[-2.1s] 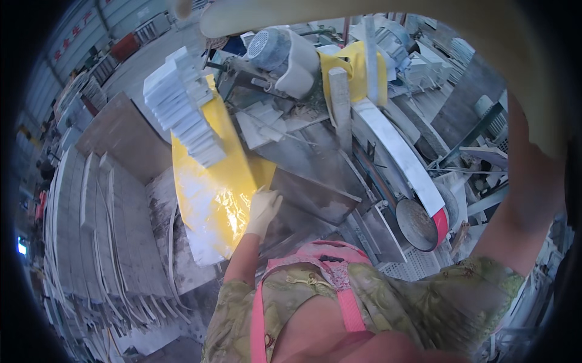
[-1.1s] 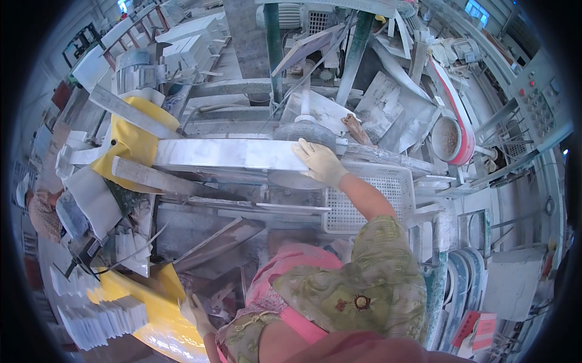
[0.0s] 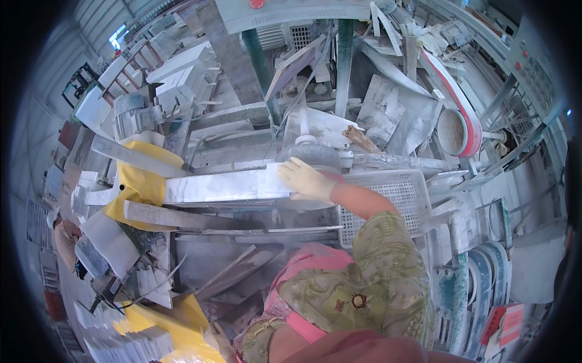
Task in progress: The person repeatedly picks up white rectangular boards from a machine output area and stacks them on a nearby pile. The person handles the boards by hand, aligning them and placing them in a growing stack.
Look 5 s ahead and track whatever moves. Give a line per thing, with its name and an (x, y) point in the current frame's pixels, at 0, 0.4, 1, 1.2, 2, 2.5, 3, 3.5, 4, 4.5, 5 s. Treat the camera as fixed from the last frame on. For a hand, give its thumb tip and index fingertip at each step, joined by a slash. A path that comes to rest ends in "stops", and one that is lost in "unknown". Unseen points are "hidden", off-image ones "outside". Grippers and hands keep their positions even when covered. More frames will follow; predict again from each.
white marble tile: (283, 178) (275, 177) (187, 325) outside outside outside outside outside outside outside outside
white marble tile: hidden (248, 188) (248, 188) (248, 188) (248, 188) (248, 188) (234, 187) (191, 346) outside (214, 362) (214, 362)
left hand: (214, 323)/(214, 323) (213, 320)/(213, 320) (200, 352)/(197, 346) outside/(204, 362) outside outside outside outside (210, 358)/outside (214, 362)/outside outside
right hand: (294, 196)/(280, 174) (282, 185)/(280, 171) (196, 327)/(195, 319) outside/(216, 360) (282, 191)/(256, 175) (264, 194)/(240, 180) (249, 187)/(232, 176) (193, 324)/(197, 321) outside/(216, 358) (228, 206)/(216, 198) (238, 193)/(219, 181)

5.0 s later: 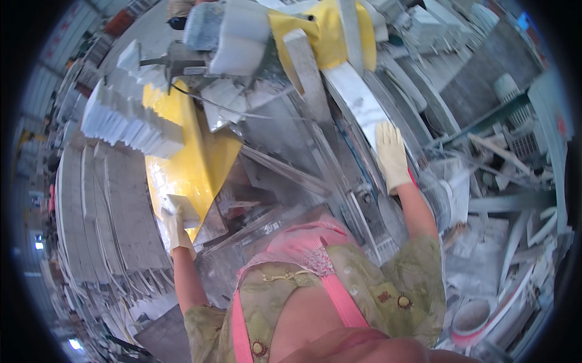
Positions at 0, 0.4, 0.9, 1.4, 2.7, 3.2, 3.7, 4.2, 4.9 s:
white marble tile: (176, 211) (178, 212) (179, 214) (183, 209) (182, 202) (182, 203) (184, 201) (179, 204) (173, 208)
white marble tile: (385, 136) (375, 121) (369, 116) (264, 142) (181, 200) (182, 200) (185, 198) (183, 199) (186, 206)
left hand: (180, 205)/(165, 201) (180, 207)/(165, 203) (182, 210)/(166, 206) (187, 201)/(170, 203) (194, 197)/(173, 201) (193, 197)/(172, 201) (194, 196)/(172, 200) (191, 197)/(173, 198) (180, 202)/(167, 202)
right hand: (376, 147)/(380, 123) (367, 132)/(368, 109) (369, 124)/(365, 104) (278, 132)/(279, 123) (364, 154)/(382, 136) (380, 170)/(400, 152) (382, 174)/(401, 156) (380, 177)/(400, 161) (389, 162)/(397, 150)

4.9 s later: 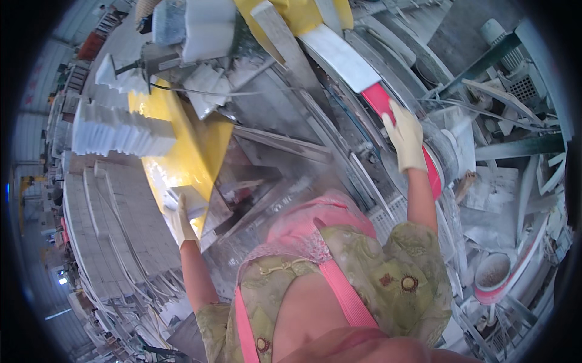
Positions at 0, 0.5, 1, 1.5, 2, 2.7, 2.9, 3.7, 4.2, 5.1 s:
white marble tile: (176, 202) (179, 202) (179, 204) (181, 206) (181, 199) (185, 197) (186, 196) (184, 202) (185, 205) (197, 202)
white marble tile: (363, 78) (363, 78) (347, 63) (347, 65) (339, 45) (177, 194) (173, 199) (188, 191) (188, 199) (176, 207)
left hand: (181, 195)/(170, 198) (184, 196)/(168, 199) (184, 198)/(167, 204) (187, 200)/(169, 209) (192, 189)/(172, 199) (194, 188)/(176, 197) (193, 189)/(178, 198) (205, 196)/(171, 206) (200, 211)/(166, 202) (207, 198)/(184, 222)
right hand: (384, 115)/(391, 102) (356, 86)/(354, 65) (347, 80)/(337, 55) (351, 80)/(336, 55) (340, 49)/(346, 46) (194, 186)/(189, 174) (192, 196)/(186, 182) (216, 219)/(210, 191) (182, 178)/(177, 171) (175, 188)/(175, 189)

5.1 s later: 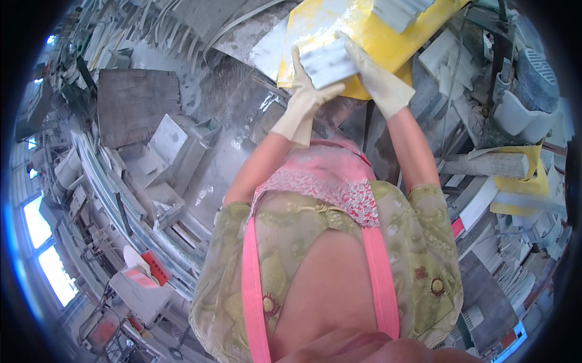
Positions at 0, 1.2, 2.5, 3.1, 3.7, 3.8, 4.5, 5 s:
white marble tile: (330, 73) (346, 66) outside outside outside outside outside outside
white marble tile: (328, 66) (340, 63) outside outside outside outside outside outside
white marble tile: (326, 59) (340, 59) outside outside outside outside outside outside
white marble tile: (325, 52) (342, 56) outside outside outside outside outside outside
left hand: (343, 89)/(290, 51) (341, 75)/(332, 56) outside outside outside outside outside outside
right hand: (348, 44)/(337, 35) (349, 44)/(342, 38) (245, 7)/(249, 10) (238, 42)/(243, 47) (230, 26)/(231, 34) (229, 26)/(230, 35) (241, 18)/(245, 25) outside

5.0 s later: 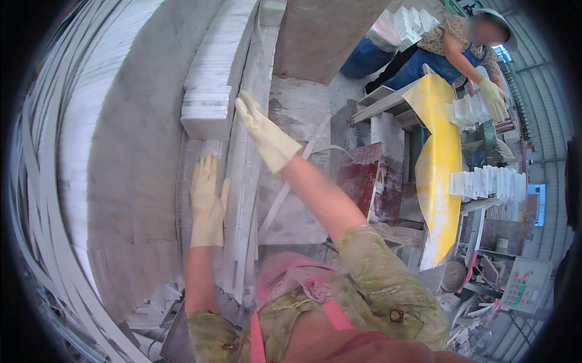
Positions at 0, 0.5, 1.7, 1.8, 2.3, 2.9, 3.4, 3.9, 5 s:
right hand: (246, 130)/(241, 98) (233, 135)/(219, 96) (282, 80)/(272, 81) (283, 71)/(274, 74) (210, 51)/(215, 39) (196, 79)/(202, 67) (194, 121)/(190, 88) (239, 107)/(249, 92) (292, 177)/(291, 166)

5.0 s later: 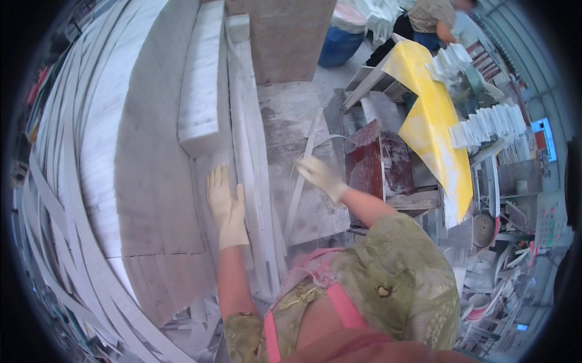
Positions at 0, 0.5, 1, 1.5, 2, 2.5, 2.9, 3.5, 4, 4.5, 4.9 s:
white marble tile: hidden (496, 215) (496, 215) (496, 215) (496, 215) (496, 215) (497, 212) (494, 208) (498, 205) (480, 189) (456, 203)
left hand: (237, 187)/(223, 167) (246, 178)/(236, 162) (466, 228)/(458, 235) (489, 213)/(485, 217) (486, 190)/(483, 187) (495, 196)/(491, 193) (498, 196)/(493, 193) (492, 197)/(488, 194) (491, 200)/(487, 197) (472, 197)/(458, 192) (458, 199)/(447, 193)
right hand: (300, 172)/(297, 162) (380, 242)/(378, 241) (429, 267)/(423, 269) (455, 253)/(448, 255) (489, 230)/(493, 227) (485, 223)/(492, 212) (492, 217)/(494, 209) (487, 214)/(492, 202) (496, 205)/(495, 202) (479, 193)/(473, 187) (473, 213)/(472, 202)

